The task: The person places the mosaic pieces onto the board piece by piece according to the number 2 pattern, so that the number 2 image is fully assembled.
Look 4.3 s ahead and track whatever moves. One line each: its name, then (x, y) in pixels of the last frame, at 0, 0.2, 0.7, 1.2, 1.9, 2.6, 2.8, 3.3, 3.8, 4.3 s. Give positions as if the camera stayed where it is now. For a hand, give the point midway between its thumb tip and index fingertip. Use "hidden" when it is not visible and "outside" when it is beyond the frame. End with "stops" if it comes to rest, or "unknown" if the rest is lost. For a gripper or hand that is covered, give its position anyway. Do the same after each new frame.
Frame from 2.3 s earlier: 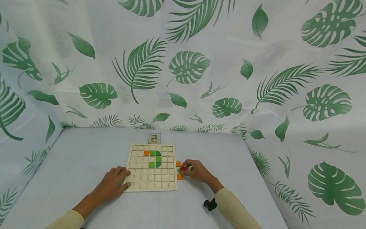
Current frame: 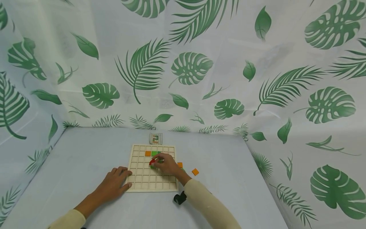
right hand: (158, 161) (155, 163) (153, 164) (153, 164) (153, 165) (153, 166) (153, 166) (161, 164) (178, 164) (187, 170)

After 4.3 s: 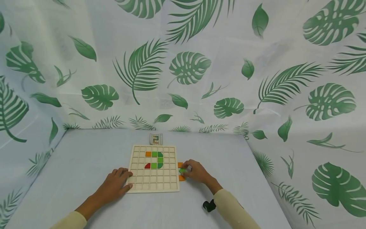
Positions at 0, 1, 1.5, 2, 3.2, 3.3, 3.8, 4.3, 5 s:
light green square tile: (182, 171) (182, 172) (183, 172) (183, 172) (182, 167) (181, 166) (178, 164) (170, 167) (157, 169)
right hand: (187, 170) (189, 171) (189, 172) (189, 172) (189, 167) (188, 166) (184, 165) (176, 167) (163, 170)

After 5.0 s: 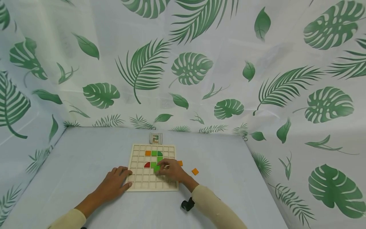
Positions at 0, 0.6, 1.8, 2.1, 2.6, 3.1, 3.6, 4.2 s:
light green square tile: (157, 169) (149, 171) stops
right hand: (163, 169) (155, 171) (152, 170) (152, 170) (152, 170) (153, 170) (170, 164) (195, 167)

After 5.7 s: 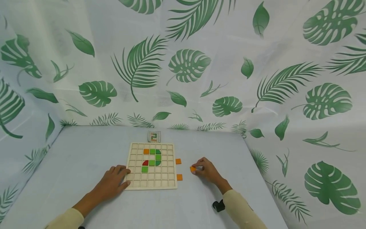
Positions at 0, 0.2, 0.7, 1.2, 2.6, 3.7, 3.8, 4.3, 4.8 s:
orange square tile: (193, 169) (193, 169) (192, 169) (192, 170) (175, 170) (157, 170) (155, 170) (147, 173) (145, 174)
right hand: (199, 169) (198, 169) (197, 168) (196, 169) (179, 171) (162, 170) (160, 170) (152, 174) (150, 175)

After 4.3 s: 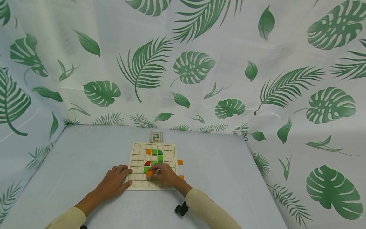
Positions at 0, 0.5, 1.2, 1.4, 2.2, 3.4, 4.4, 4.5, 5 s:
right hand: (154, 175) (152, 175) (152, 176) (152, 176) (153, 175) (187, 163) stops

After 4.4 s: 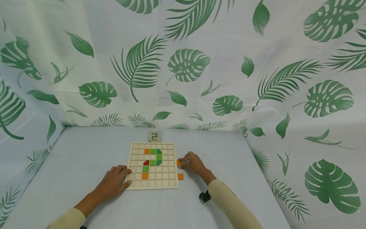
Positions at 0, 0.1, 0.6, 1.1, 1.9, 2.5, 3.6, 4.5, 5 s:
orange square tile: (179, 163) (179, 163) (179, 164) (179, 164) (174, 164) (168, 168) (155, 174) (151, 176) (151, 175)
right hand: (186, 163) (186, 163) (185, 164) (184, 164) (179, 164) (173, 169) (161, 175) (157, 176) (158, 176)

